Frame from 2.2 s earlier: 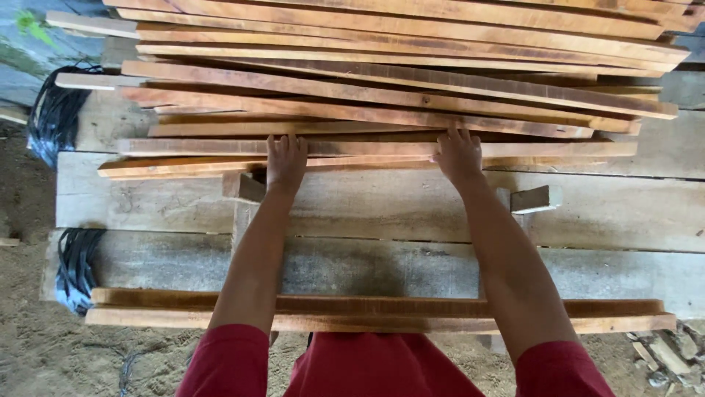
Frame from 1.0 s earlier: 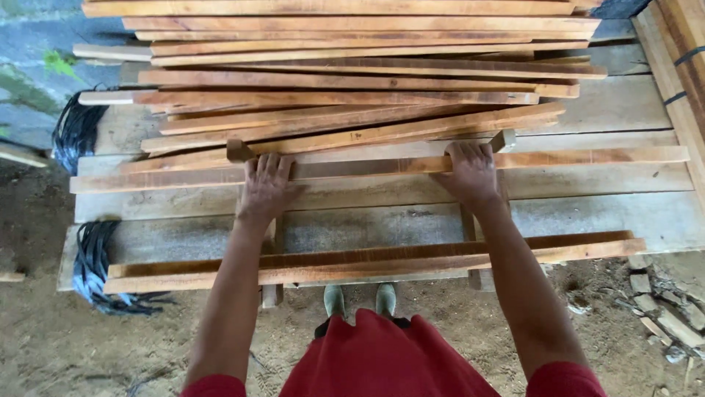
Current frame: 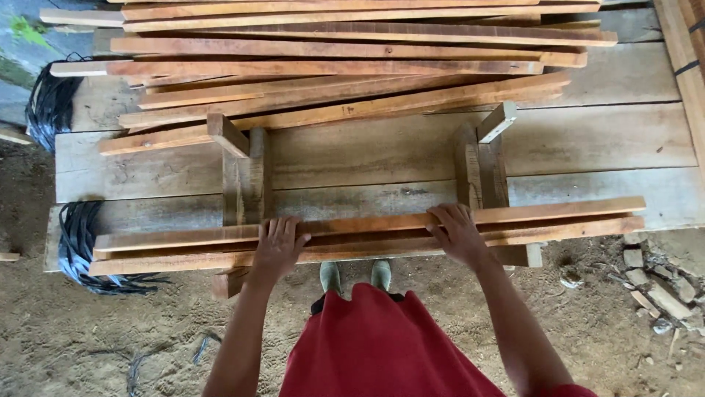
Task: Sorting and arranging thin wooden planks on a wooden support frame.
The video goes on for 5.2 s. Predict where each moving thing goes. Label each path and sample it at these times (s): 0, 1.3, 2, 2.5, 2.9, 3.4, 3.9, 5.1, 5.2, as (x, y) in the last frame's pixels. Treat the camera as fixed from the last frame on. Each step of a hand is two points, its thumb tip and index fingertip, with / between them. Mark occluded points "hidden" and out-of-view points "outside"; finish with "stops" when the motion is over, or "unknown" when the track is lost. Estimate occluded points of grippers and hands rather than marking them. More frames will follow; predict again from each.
left hand: (308, 234)/(298, 223) (298, 240)/(292, 220) (292, 231)/(280, 218) (302, 240)/(288, 228) (333, 266)/(324, 227) (313, 259)/(308, 232) (307, 257)/(297, 226) (300, 152)/(295, 149) (288, 133)/(294, 125)
right hand: (428, 228)/(428, 213) (437, 230)/(438, 214) (445, 224)/(453, 212) (439, 228)/(451, 214) (417, 251)/(418, 219) (427, 243)/(431, 215) (434, 241)/(439, 217) (421, 155)/(424, 142) (426, 132)/(418, 123)

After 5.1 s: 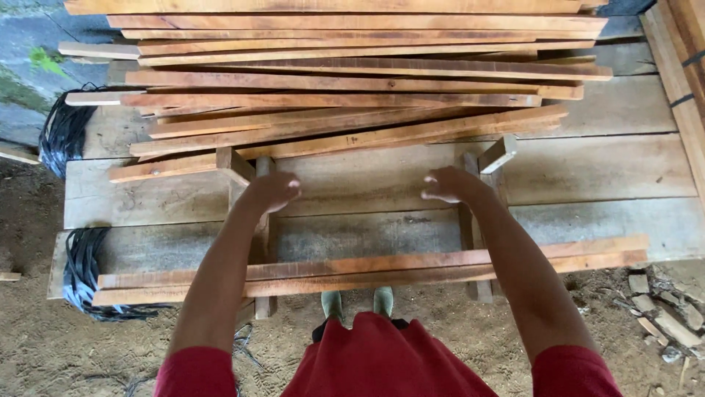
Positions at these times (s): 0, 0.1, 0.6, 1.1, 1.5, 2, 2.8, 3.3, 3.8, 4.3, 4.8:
orange wooden plank with black mark: (347, 141) (347, 141) (359, 131) (356, 128) (355, 136) (367, 125) (361, 164) (362, 214) (364, 230) (364, 229) (369, 224)
left hand: (302, 190)/(297, 185) (290, 169)/(297, 161) (309, 140)/(311, 140) (307, 132)/(308, 135) (301, 151)/(303, 142) (293, 134)/(295, 125) (314, 177)/(300, 157) (320, 221)/(309, 221) (312, 239)/(297, 243) (361, 229)/(338, 235) (299, 231)/(295, 222)
right hand: (423, 195)/(426, 180) (428, 170)/(420, 160) (422, 132)/(420, 117) (411, 131)/(418, 117) (415, 132)/(417, 122) (431, 122)/(433, 113) (440, 163)/(441, 159) (423, 215)/(433, 215) (430, 228)/(436, 230) (378, 229)/(395, 235) (457, 221)/(462, 216)

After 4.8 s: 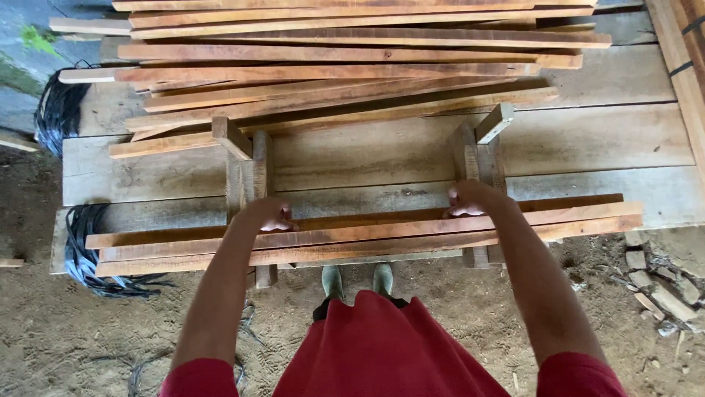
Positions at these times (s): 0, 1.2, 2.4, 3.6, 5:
tan wooden plank: (339, 118) (339, 118) (339, 118) (347, 100) (391, 122)
left hand: (290, 228)/(286, 218) (309, 217)/(289, 215) (299, 170)/(295, 147) (296, 131)/(295, 132) (285, 151)/(282, 128)
right hand: (450, 216)/(456, 210) (427, 218)/(453, 207) (423, 147)/(416, 125) (409, 127)/(412, 119) (452, 131)/(454, 111)

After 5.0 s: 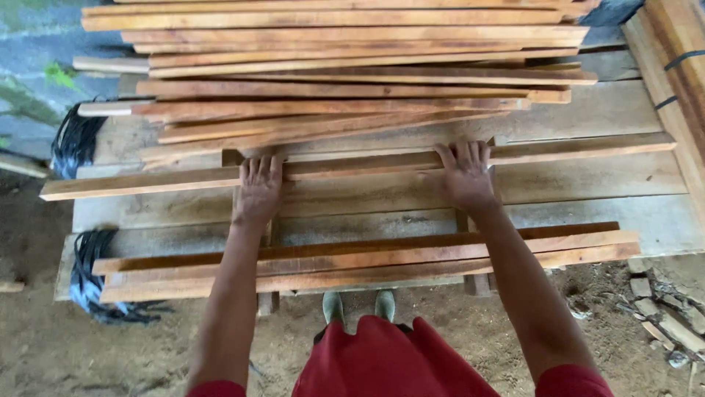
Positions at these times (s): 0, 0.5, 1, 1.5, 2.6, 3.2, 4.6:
tan wooden plank: (363, 165) (370, 230) (368, 247) stops
left hand: (279, 179)/(277, 158) (313, 244)/(302, 227) (311, 252)/(307, 241) (307, 257)/(301, 250) (304, 250)/(297, 245) (307, 254)/(294, 240) (306, 245)/(291, 242)
right hand: (433, 163)/(434, 144) (430, 232)/(442, 214) (430, 242)/(431, 231) (436, 246)/(443, 237) (444, 238)/(449, 233) (439, 246)/(449, 232) (436, 234)/(451, 234)

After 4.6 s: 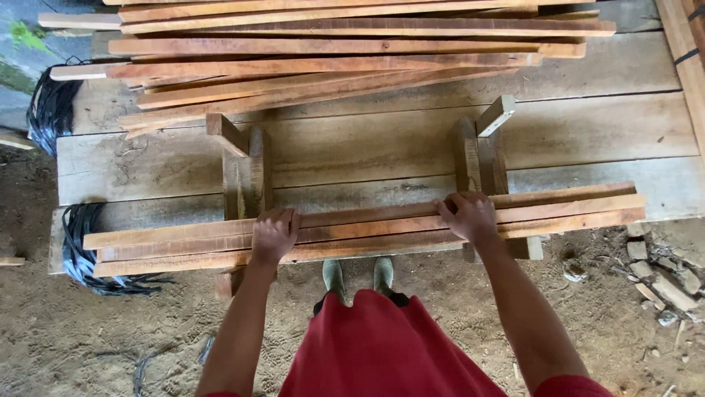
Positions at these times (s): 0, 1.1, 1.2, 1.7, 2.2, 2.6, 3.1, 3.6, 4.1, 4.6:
pinkish wooden plank with knot: (350, 46) (350, 46) (350, 46) (350, 46) (350, 46) (350, 46) (362, 54) (368, 64) (364, 55) (372, 91)
left hand: (301, 218)/(285, 216) (297, 199)/(293, 215) (299, 197)/(294, 214) (318, 195)/(304, 207) (307, 135)/(304, 125) (302, 95)/(294, 75) (304, 77)/(297, 58) (297, 94)/(291, 71) (311, 77)/(287, 52) (295, 115)/(280, 98)
right hand: (434, 202)/(449, 202) (396, 191)/(412, 204) (399, 189)/(411, 201) (404, 185)/(423, 199) (425, 122)/(428, 108) (432, 90)/(438, 70) (423, 69)/(428, 56) (422, 80)/(433, 66) (444, 73)/(444, 54) (459, 102)/(472, 86)

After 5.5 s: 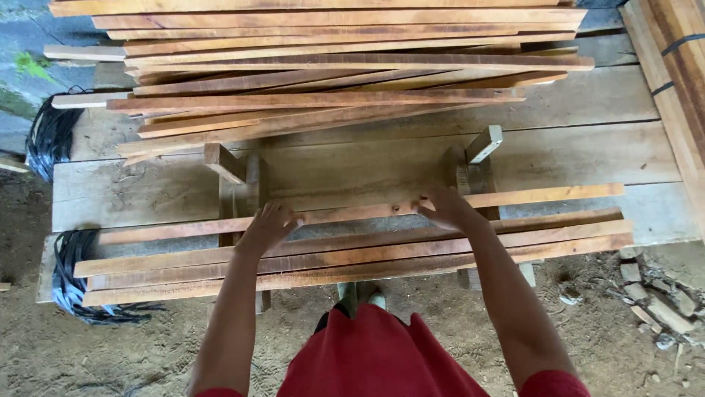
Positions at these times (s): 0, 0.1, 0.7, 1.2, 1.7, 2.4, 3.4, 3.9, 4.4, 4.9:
pinkish wooden plank with knot: (361, 212) (361, 213) (358, 231) (361, 212) (358, 229) (357, 207) (360, 224) stops
left hand: (297, 222)/(291, 218) (299, 223)/(294, 221) (300, 238)/(278, 242) (298, 217)/(291, 218) (294, 231)/(286, 235) (293, 217)/(290, 204) (341, 223)/(332, 221) (296, 223)/(286, 217) (335, 224)/(313, 232) (334, 200)/(322, 207)
right hand: (413, 208)/(420, 195) (410, 210)/(419, 200) (414, 228)/(432, 230) (416, 208)/(420, 211) (419, 225)/(427, 225) (412, 206)/(414, 192) (377, 223)/(380, 221) (433, 216)/(437, 206) (393, 221)/(412, 224) (385, 198)/(395, 209)

